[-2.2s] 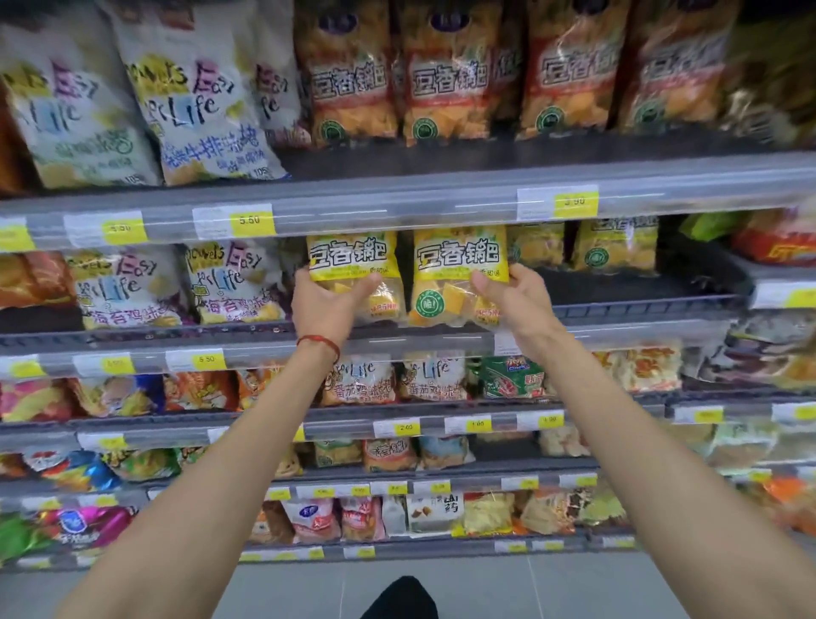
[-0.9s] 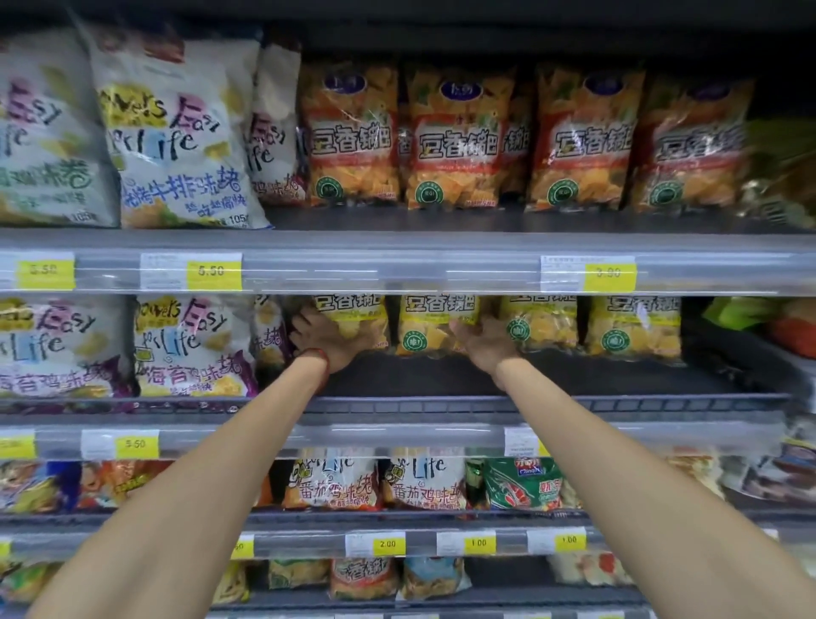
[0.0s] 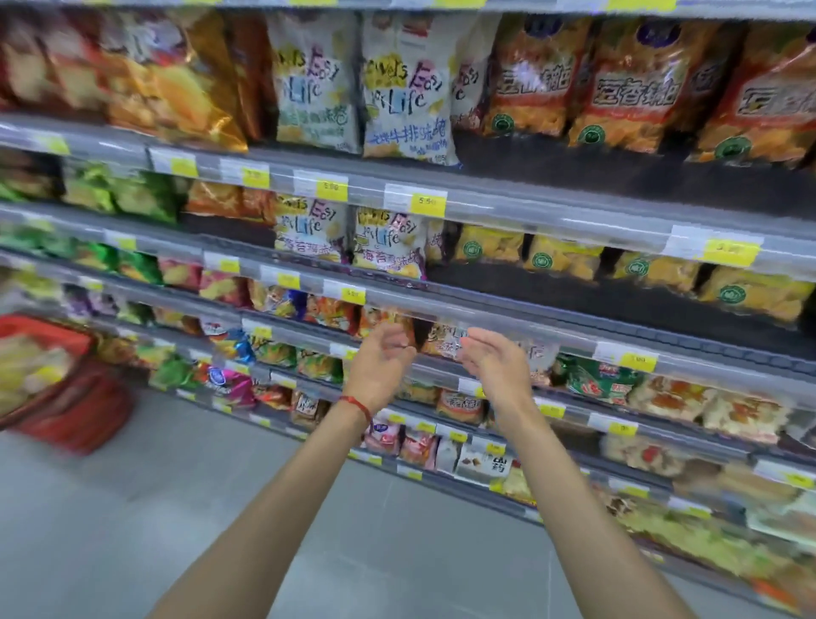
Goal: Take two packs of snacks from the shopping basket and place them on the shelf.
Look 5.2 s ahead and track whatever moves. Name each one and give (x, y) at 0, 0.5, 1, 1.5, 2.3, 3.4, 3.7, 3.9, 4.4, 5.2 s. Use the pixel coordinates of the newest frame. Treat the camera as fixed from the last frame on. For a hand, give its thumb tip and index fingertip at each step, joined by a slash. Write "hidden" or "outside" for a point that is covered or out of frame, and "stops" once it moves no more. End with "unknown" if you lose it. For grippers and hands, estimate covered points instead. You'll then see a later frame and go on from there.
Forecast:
yellow snack pack: hidden outside outside outside outside outside (2, 406) (7, 410) outside outside
yellow snack pack: hidden (51, 369) (51, 369) (51, 369) (51, 369) (51, 369) (53, 366) (60, 366) (45, 367) outside
left hand: (412, 346)/(404, 329) (183, 403)/(186, 386) (19, 399)/(23, 386) outside outside outside outside outside outside outside
right hand: (464, 346)/(465, 335) (213, 390)/(215, 379) (56, 375)/(60, 368) outside outside (3, 372)/(35, 371) (27, 378)/(65, 366) (29, 378)/(74, 367) (17, 366)/(50, 374) outside

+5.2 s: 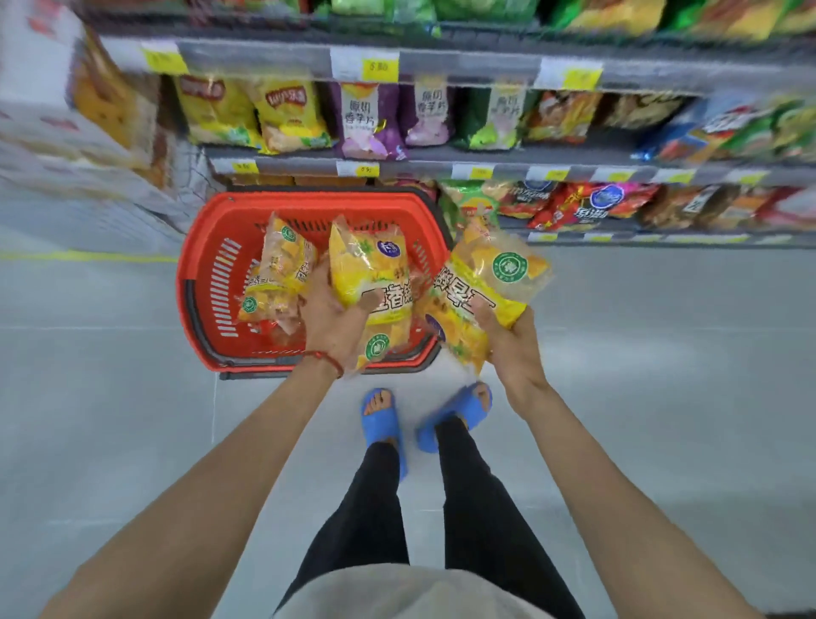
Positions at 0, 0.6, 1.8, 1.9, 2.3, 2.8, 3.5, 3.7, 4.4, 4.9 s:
yellow snack pack: (374, 291) (693, 312) outside outside outside outside outside outside outside outside
yellow snack pack: (482, 292) outside outside outside outside outside outside outside outside outside
left hand: (381, 299)/(346, 268) (748, 336)/(705, 272) outside outside outside outside outside outside outside outside
right hand: (473, 300)/(488, 290) outside outside outside outside outside outside outside outside outside

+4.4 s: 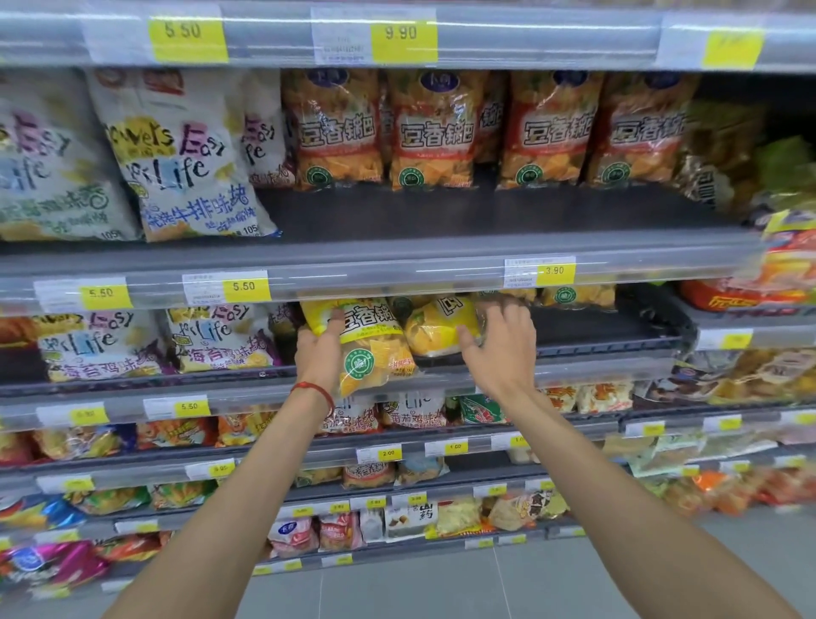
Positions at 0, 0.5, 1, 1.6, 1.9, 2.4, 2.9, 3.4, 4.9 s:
yellow snack pack: (360, 337) (362, 338) (356, 334) (366, 324) (351, 321) (348, 322) (348, 324) (347, 323) hidden
yellow snack pack: (445, 322) (442, 323) (446, 321) (434, 319) (417, 318) (414, 322) (421, 321) (427, 316) hidden
left hand: (339, 307)/(308, 324) (341, 310)/(308, 326) (329, 306)/(292, 325) (354, 288)/(327, 295) (320, 308)/(326, 301) (365, 321)/(313, 310) (361, 325)/(312, 305) (352, 380)/(311, 351) outside
right hand: (464, 326)/(479, 322) (463, 329)/(483, 341) (483, 323)/(488, 325) (424, 321)/(453, 346) (398, 325)/(452, 312) (410, 335)/(443, 313) (411, 326)/(455, 319) (401, 394)/(419, 367) outside

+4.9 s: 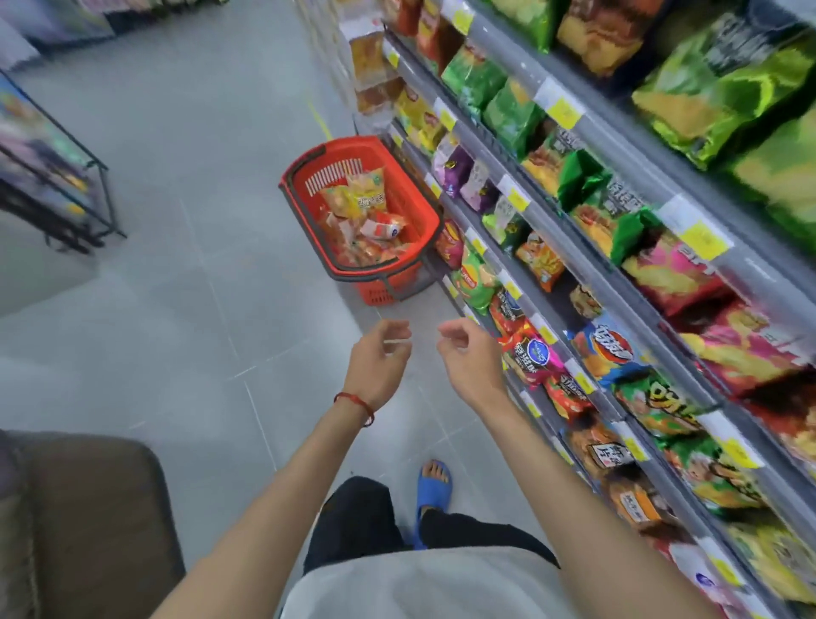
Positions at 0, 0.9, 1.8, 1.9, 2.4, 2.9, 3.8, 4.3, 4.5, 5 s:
yellow snack pack: (339, 200) (339, 200) (344, 192) (348, 196) (347, 204) (341, 197) (363, 147) (370, 131) (380, 146) (446, 264)
yellow snack pack: (366, 191) (366, 191) (366, 191) (369, 189) (372, 189) (370, 187) (368, 156) (373, 153) (378, 170) (422, 318)
left hand: (402, 347)/(408, 328) (309, 159)/(314, 159) (335, 186)/(333, 178) (342, 191)/(336, 177) (344, 199)/(335, 187) (336, 191)/(326, 185) (340, 130)/(352, 128) (336, 109)/(341, 115) (343, 129)/(349, 126) (403, 247)/(440, 231)
right hand: (442, 342)/(439, 330) (351, 156)/(348, 155) (354, 190)/(382, 186) (355, 193)/(387, 188) (355, 189)/(379, 188) (358, 169)/(387, 190) (363, 133)/(390, 155) (365, 130)/(395, 151) (368, 139)/(407, 174) (416, 301)/(451, 326)

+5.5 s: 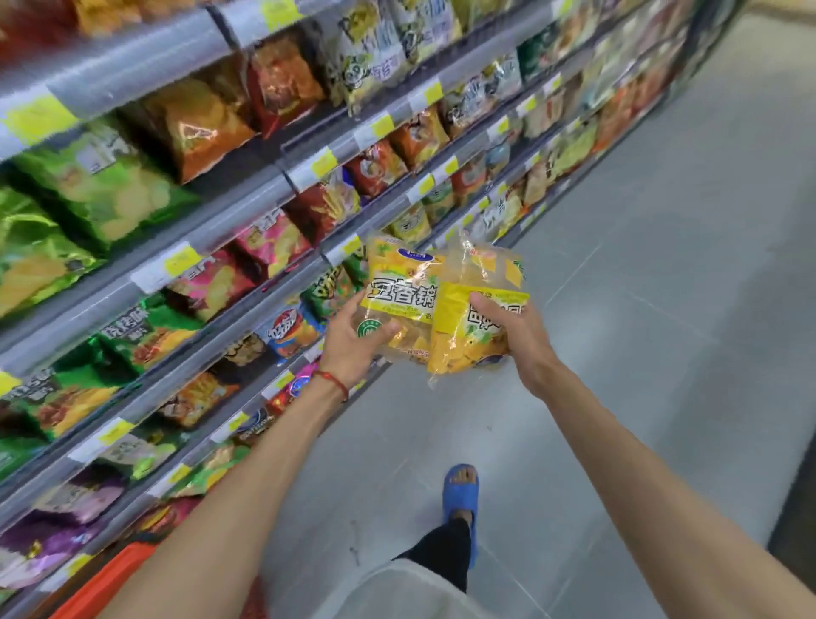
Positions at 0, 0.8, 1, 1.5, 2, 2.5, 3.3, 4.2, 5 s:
yellow snack pack: (402, 299) (640, 75) (661, 46) outside outside outside outside outside outside
yellow snack pack: (476, 309) (716, 86) (734, 51) outside outside outside outside outside outside
left hand: (397, 330)/(374, 295) (624, 107)/(593, 84) (641, 82)/(620, 60) outside outside outside outside outside outside
right hand: (471, 299)/(476, 285) (698, 78)/(686, 93) (710, 50)/(700, 61) outside outside outside outside outside outside

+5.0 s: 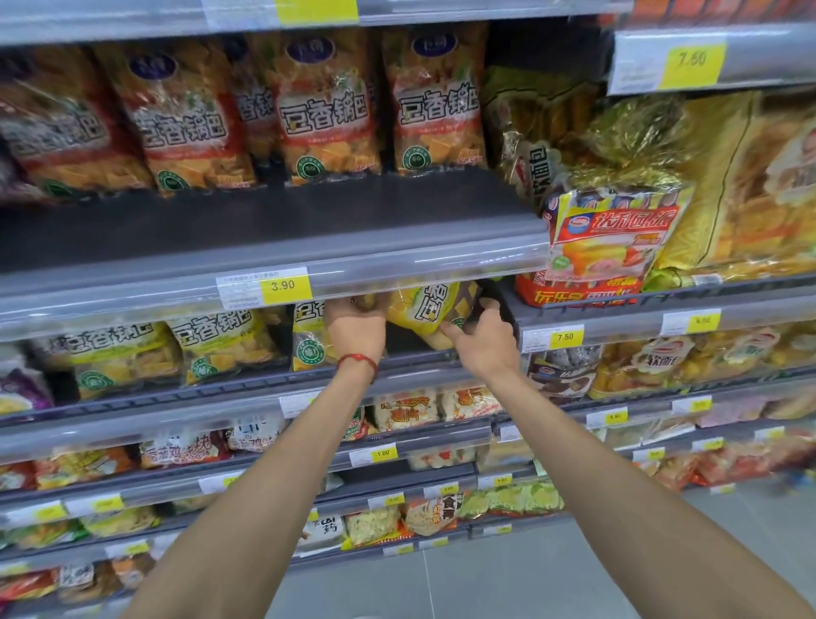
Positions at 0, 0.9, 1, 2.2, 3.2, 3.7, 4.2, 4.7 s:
yellow snack pack: (319, 332) (329, 328) (329, 328) (328, 328) (325, 328) (303, 339) hidden hidden
yellow snack pack: (427, 309) (408, 312) (409, 310) (405, 307) (403, 317) (391, 328) hidden hidden
left hand: (391, 287)/(377, 300) (349, 339)/(323, 338) (349, 335)/(324, 343) (363, 339)/(326, 298) (362, 338)/(326, 302) (241, 488)/(226, 449) outside outside
right hand: (441, 321)/(479, 303) (425, 320)/(461, 301) (425, 316)/(466, 300) (424, 310)/(448, 314) (403, 326)/(405, 352) (284, 445)/(291, 465) outside outside

